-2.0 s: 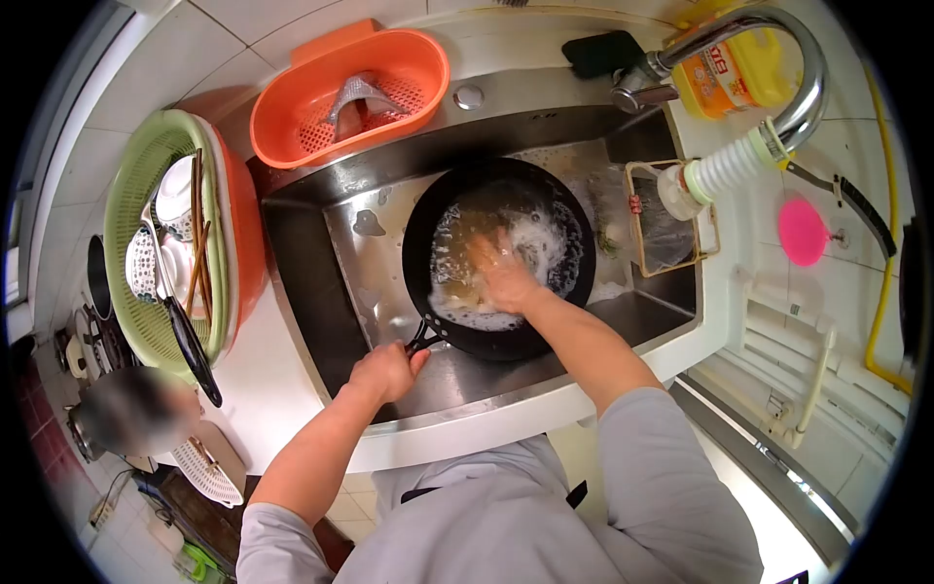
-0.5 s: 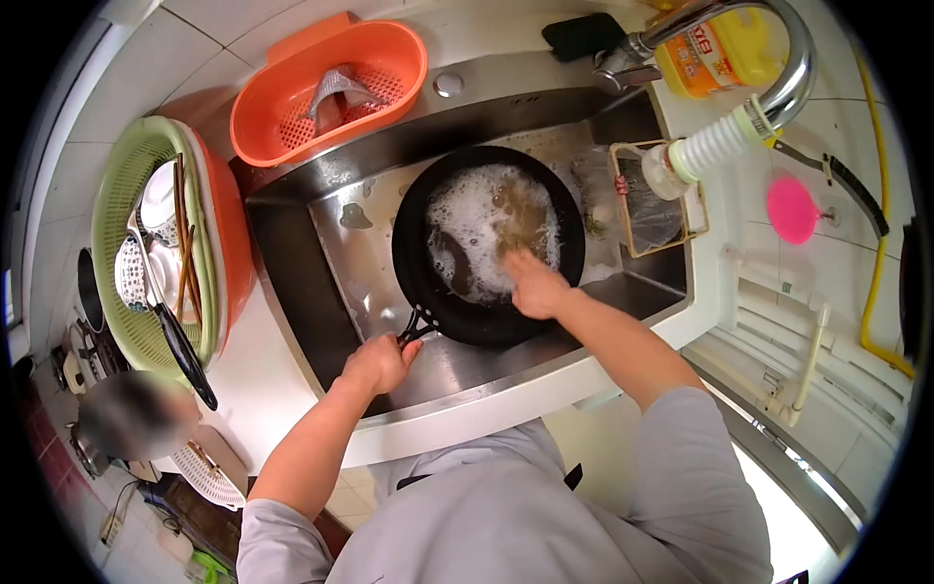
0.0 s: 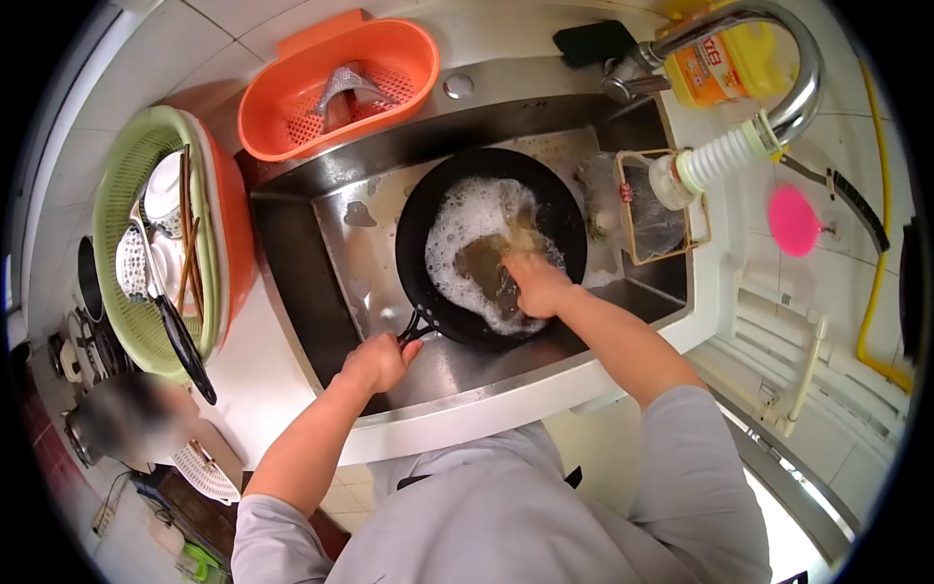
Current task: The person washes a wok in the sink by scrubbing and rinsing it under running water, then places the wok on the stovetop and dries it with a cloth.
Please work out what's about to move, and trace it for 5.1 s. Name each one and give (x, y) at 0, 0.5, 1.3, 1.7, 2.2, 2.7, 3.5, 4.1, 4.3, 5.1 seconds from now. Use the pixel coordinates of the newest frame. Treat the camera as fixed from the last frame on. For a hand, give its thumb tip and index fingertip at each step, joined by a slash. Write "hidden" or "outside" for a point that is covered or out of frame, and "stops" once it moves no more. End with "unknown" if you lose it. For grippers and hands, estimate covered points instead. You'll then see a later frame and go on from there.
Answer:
left hand: (421, 342)/(396, 352) (421, 344)/(394, 356) (419, 343)/(393, 353) (420, 342)/(394, 355) (418, 345)/(393, 349) (417, 347)/(399, 341) (400, 350)/(396, 339) stops
right hand: (521, 294)/(513, 261) (518, 281)/(514, 253) (539, 274)/(527, 248) (534, 285)/(520, 259) (523, 306)/(505, 278) (528, 263)/(521, 253) (455, 239)/(430, 207) (494, 291)/(486, 264) (436, 274)/(431, 237) (432, 278)/(417, 238)

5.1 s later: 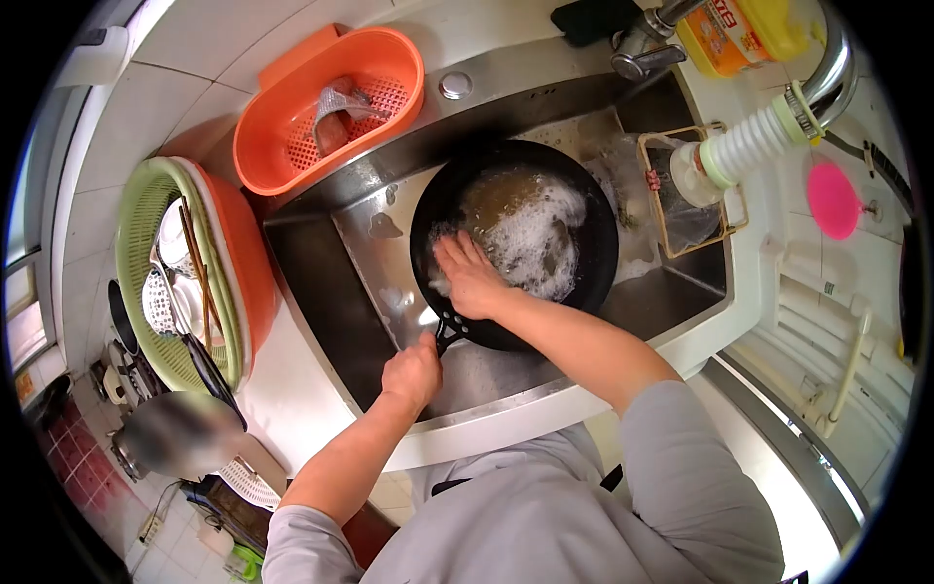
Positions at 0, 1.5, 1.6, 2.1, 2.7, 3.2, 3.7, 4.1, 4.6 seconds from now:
right hand: (458, 284)/(440, 244) (577, 266)/(566, 255) (560, 248)/(541, 230) (550, 238)/(543, 233) (553, 269)/(548, 266) (527, 318)/(508, 305) (543, 264)/(532, 229) (476, 279)/(468, 248) (526, 273)/(517, 244)

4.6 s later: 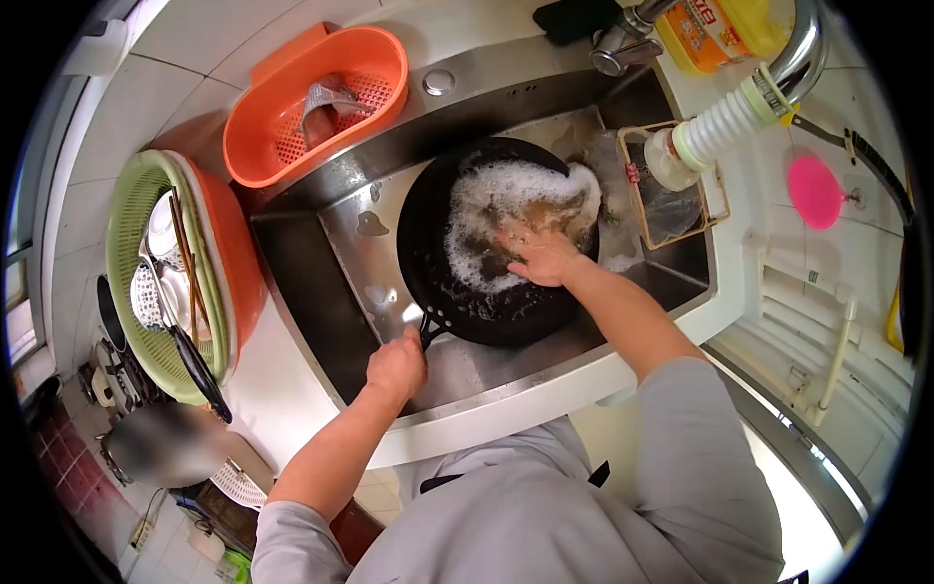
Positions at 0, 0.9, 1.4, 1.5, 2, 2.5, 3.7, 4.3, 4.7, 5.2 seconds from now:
right hand: (509, 268)/(499, 240) (518, 210)/(516, 185) (472, 344)/(463, 316) (437, 319)/(422, 281) (544, 258)/(536, 224) (487, 279)/(477, 246) (570, 239)/(563, 217) (485, 353)/(464, 325) (464, 217)/(462, 183) (446, 305)/(426, 265)

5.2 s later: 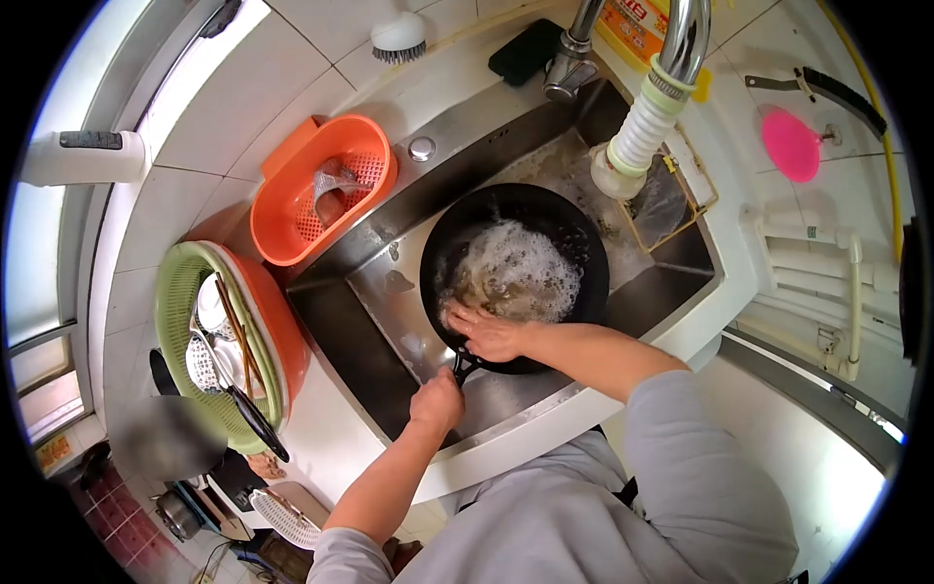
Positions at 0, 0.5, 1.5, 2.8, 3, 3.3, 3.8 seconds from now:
black wok with long handle: (514, 277) (515, 278) (483, 277) (515, 276) (514, 274) (519, 279) (511, 287)
chrome faucet lever: (578, 77) (578, 77) (578, 77) (578, 77) (568, 81) (563, 99) (564, 82)
left hand: (455, 388)/(445, 382) (461, 391)/(446, 384) (443, 440)/(424, 425) (495, 421)/(489, 419) (490, 414)/(483, 412) (493, 410)/(484, 409) (472, 395)/(466, 408)
right hand: (472, 342)/(448, 310) (541, 267)/(526, 238) (490, 373)/(460, 363) (603, 145)/(607, 146) (575, 95)/(578, 76) (563, 102)/(561, 82) (547, 320)/(533, 294)

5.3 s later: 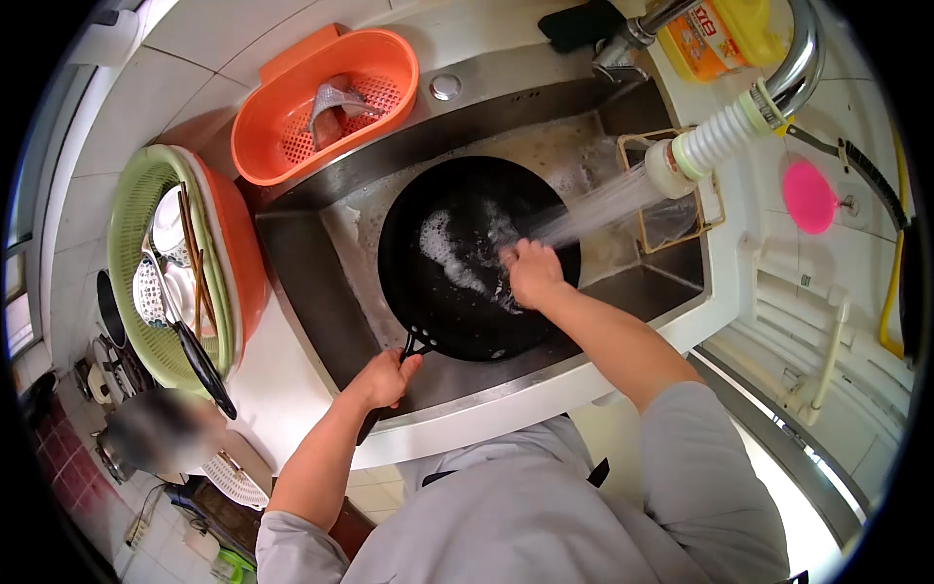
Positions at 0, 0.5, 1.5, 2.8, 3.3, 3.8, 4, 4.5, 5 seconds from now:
steel wool scrubber: (506, 254) hidden hidden hidden hidden (440, 336) (529, 289) (460, 331) (495, 302)
right hand: (517, 267)/(507, 246) (510, 246)/(506, 230) (498, 260)/(490, 224) (529, 245)/(530, 225) (511, 229)/(513, 220) (466, 360)/(441, 335) (560, 308)/(539, 293) (489, 343)/(471, 331) (460, 253)/(450, 211)

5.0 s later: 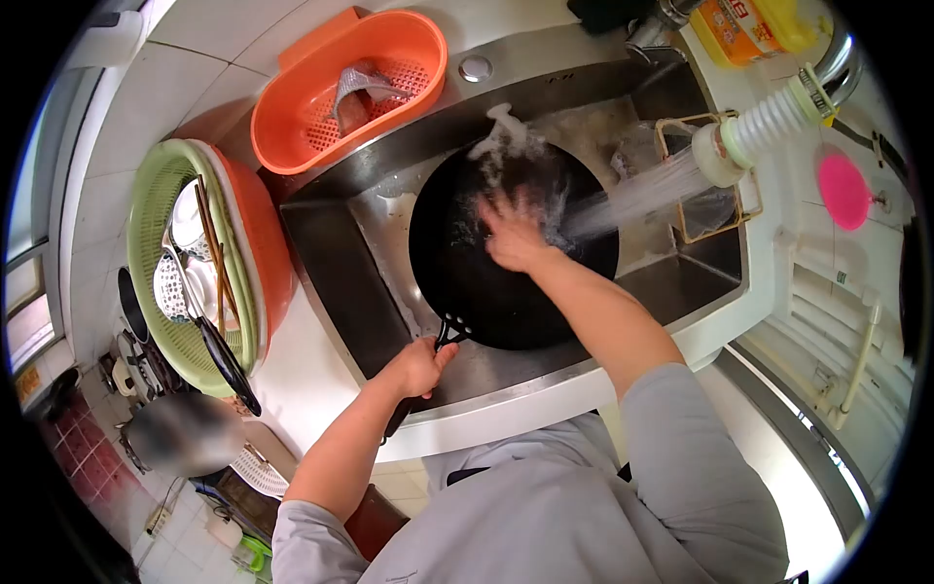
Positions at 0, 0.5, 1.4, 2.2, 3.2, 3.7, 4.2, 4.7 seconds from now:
black wok with long handle: (512, 242) (513, 247) (494, 212) (553, 247) (539, 240) (533, 238) (524, 237) (522, 240)
steel wool scrubber: (531, 291) (562, 264) (463, 312) (568, 247) (541, 178) (548, 252) (504, 289) (486, 284)
left hand: (458, 345)/(437, 364) (453, 360)/(440, 371) (418, 441)/(398, 420) (493, 392)/(490, 383) (473, 384)/(466, 374) (471, 384)/(462, 375) (457, 380)/(451, 371) (452, 381)/(448, 372)
right hand: (494, 241)/(483, 198) (576, 275)/(564, 267) (482, 322)/(468, 306) (590, 288)/(568, 258) (542, 210)/(538, 190) (561, 265)/(559, 261) (515, 281)/(514, 278) (500, 283)/(495, 279)

